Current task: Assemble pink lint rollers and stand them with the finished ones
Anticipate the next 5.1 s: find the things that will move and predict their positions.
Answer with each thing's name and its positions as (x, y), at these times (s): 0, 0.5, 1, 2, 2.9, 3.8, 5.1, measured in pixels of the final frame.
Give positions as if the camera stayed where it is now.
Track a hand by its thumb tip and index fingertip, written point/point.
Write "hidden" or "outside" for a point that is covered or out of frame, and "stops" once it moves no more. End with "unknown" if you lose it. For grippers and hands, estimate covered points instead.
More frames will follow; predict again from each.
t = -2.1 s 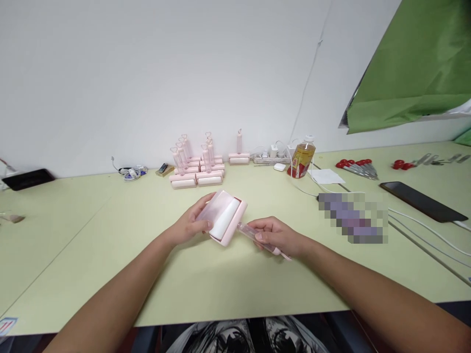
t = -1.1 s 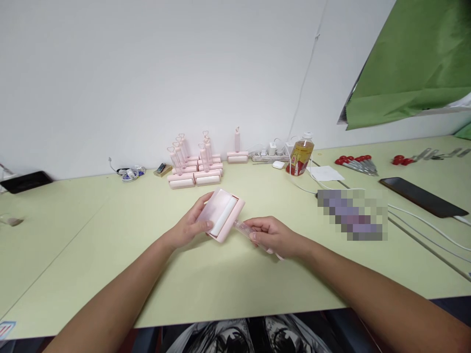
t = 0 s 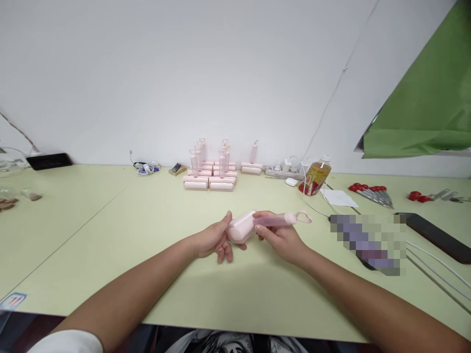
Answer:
pink lint roller: (255, 224) (255, 178) (252, 170) stops
pink lint roller head frame: (222, 180) (222, 180) (222, 180) (220, 180) (238, 209) (235, 210) (225, 204)
translucent roller cover: (222, 186) (222, 186) (222, 186) (219, 187) (238, 217) (245, 220) (253, 204)
white adhesive roll: hidden hidden hidden hidden hidden (241, 219) (232, 209)
clear handle tube: (222, 168) (222, 168) (222, 168) (222, 167) (248, 195) (213, 205) (205, 202)
pink heart-loop end cap: (222, 155) (222, 155) (222, 155) (222, 155) (256, 180) (190, 199) (183, 198)
left hand: (230, 211)/(247, 231) (241, 230)/(243, 230) (242, 236)/(244, 235) (242, 237)/(243, 237) (230, 219)/(220, 210) (234, 219)/(234, 214) (228, 212)/(226, 213)
right hand: (256, 225)/(253, 219) (256, 176)/(257, 180) (250, 167)/(253, 167) (221, 177)/(225, 176) (243, 208)/(243, 207) (242, 218)/(240, 207) (254, 205)/(253, 196)

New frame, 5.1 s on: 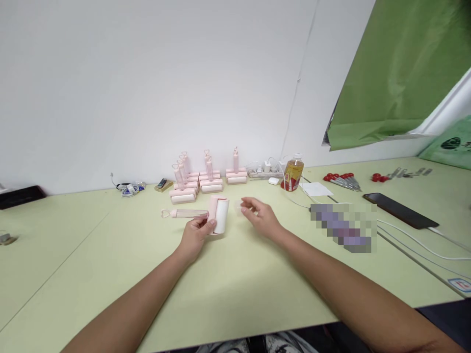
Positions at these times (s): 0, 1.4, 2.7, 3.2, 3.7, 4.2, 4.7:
pink lint roller head frame: (213, 213) (225, 235) (228, 236) (227, 236) (227, 235) (227, 233) (227, 243)
white adhesive roll: (221, 217) (224, 224) (226, 226) (225, 225) (225, 224) (226, 222) (230, 230)
clear handle tube: (192, 214) (220, 259) (233, 261) (231, 259) (233, 259) (230, 256) (211, 260)
pink heart-loop end cap: (169, 214) (216, 288) (238, 290) (236, 289) (238, 289) (233, 285) (195, 284)
right hand: (242, 209)/(240, 200) (230, 222)/(229, 226) (230, 218)/(231, 222) (229, 216)/(230, 222) (229, 217)/(231, 221) (232, 215)/(232, 220) (224, 229)/(223, 221)

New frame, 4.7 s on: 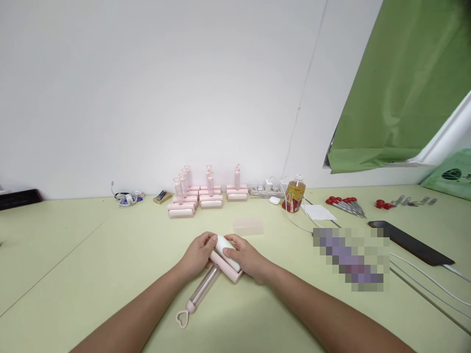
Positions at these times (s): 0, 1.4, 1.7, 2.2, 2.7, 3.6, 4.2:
pink lint roller head frame: (224, 267) (222, 252) (220, 251) (227, 232) (239, 252) (234, 260) (231, 260)
white adhesive roll: (228, 252) (247, 241) stops
clear handle tube: (205, 285) (203, 266) (204, 266) (211, 241) (219, 253) (218, 259) (217, 258)
pink heart-loop end cap: (185, 315) (184, 287) (182, 292) hidden hidden hidden hidden
left hand: (221, 236)/(220, 244) (209, 240)/(207, 234) (209, 273)/(195, 270) (210, 249)/(205, 247) (218, 260)/(214, 253) (222, 262)/(222, 257) (221, 259)/(223, 256)
right hand: (222, 250)/(221, 240) (248, 247)/(243, 240) (250, 249)/(244, 239) (248, 229)/(243, 226) (236, 248)/(224, 243) (230, 254)/(225, 254) (228, 253)/(220, 250)

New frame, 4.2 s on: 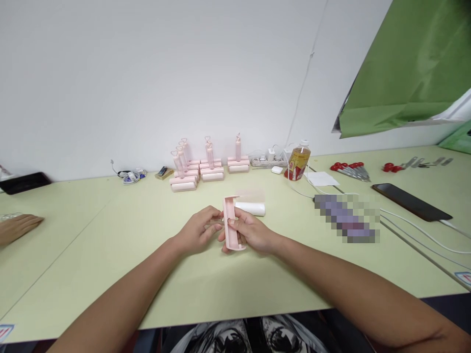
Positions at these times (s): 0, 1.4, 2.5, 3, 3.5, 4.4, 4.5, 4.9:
pink lint roller head frame: (232, 225) (227, 243) (216, 213) (217, 211) (216, 211) (220, 238) stops
thin metal tool: hidden hidden hidden (259, 178) (260, 168) (226, 237) stops
left hand: (222, 225)/(224, 222) (224, 234)/(220, 237) (209, 209)/(214, 216) (208, 210)/(214, 214) (208, 209)/(213, 214) (218, 220)/(217, 236) stops
right hand: (228, 219)/(221, 217) (224, 239)/(222, 236) (258, 170)/(258, 172) (265, 174)/(257, 173) (261, 172)/(258, 172) (230, 238)/(222, 242) (230, 238)/(227, 249) (230, 239)/(239, 253)

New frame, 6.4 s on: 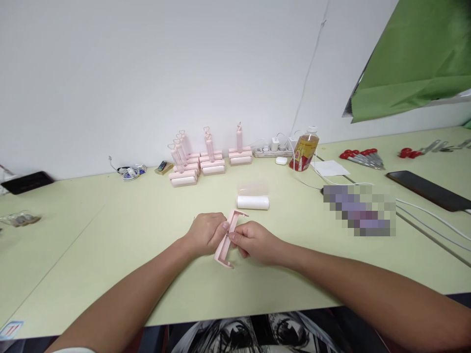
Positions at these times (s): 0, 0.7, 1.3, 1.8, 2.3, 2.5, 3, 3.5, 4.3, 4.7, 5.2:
pink lint roller head frame: (227, 238) (227, 235) (227, 236) (228, 236) (228, 235) (228, 236) (230, 235) (233, 240) (241, 226) (245, 227) (244, 230)
thin metal tool: (229, 234) (229, 232) (230, 233) (231, 233) (231, 233) (232, 233) (233, 231) hidden hidden hidden (247, 219)
left hand: (228, 223)/(224, 236) (226, 219)/(222, 234) (227, 220)/(222, 235) (227, 220)/(222, 236) (226, 220)/(221, 235) (226, 220)/(221, 235) (224, 218)/(219, 234) (229, 224)/(225, 238) (230, 220)/(222, 228) (230, 221)/(226, 218) (221, 225)/(230, 217)
right hand: (228, 237)/(237, 250) (227, 232)/(240, 250) (232, 234)/(242, 247) (234, 235)/(245, 246) (234, 234)/(242, 246) (233, 235)/(243, 247) (233, 233)/(246, 245) (227, 235)/(239, 250) (231, 223)/(243, 235) (243, 225)/(257, 232) (250, 219)/(257, 227)

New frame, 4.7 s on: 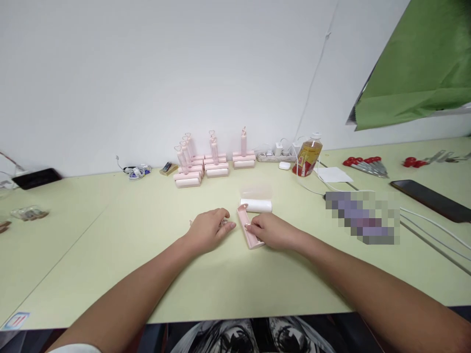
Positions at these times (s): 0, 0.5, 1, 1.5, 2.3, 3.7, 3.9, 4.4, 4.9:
clear handle tube: (224, 224) (226, 222) (219, 214) (219, 207) (219, 210) (224, 212) (227, 213) (220, 210) (194, 203)
pink heart-loop end cap: hidden hidden (230, 224) (240, 217) (238, 216) (248, 219) (249, 222) (242, 219) (283, 182)
thin metal tool: hidden (250, 221) (251, 224) (261, 224) (278, 226) (261, 166) stops
left hand: (233, 223)/(228, 220) (224, 227)/(232, 219) (219, 210)/(212, 201) (217, 200)/(205, 196) (219, 206)/(217, 205) (221, 208)/(223, 207) (220, 203)/(225, 208) (218, 195)/(218, 207) (186, 187)/(188, 194)
right hand: (245, 228)/(259, 235) (253, 222)/(259, 230) (259, 223)/(263, 233) (243, 223)/(244, 230) (295, 232)/(295, 231) (249, 222)/(256, 234) (250, 226)/(258, 238) (245, 226)/(255, 235) (282, 182)/(288, 191)

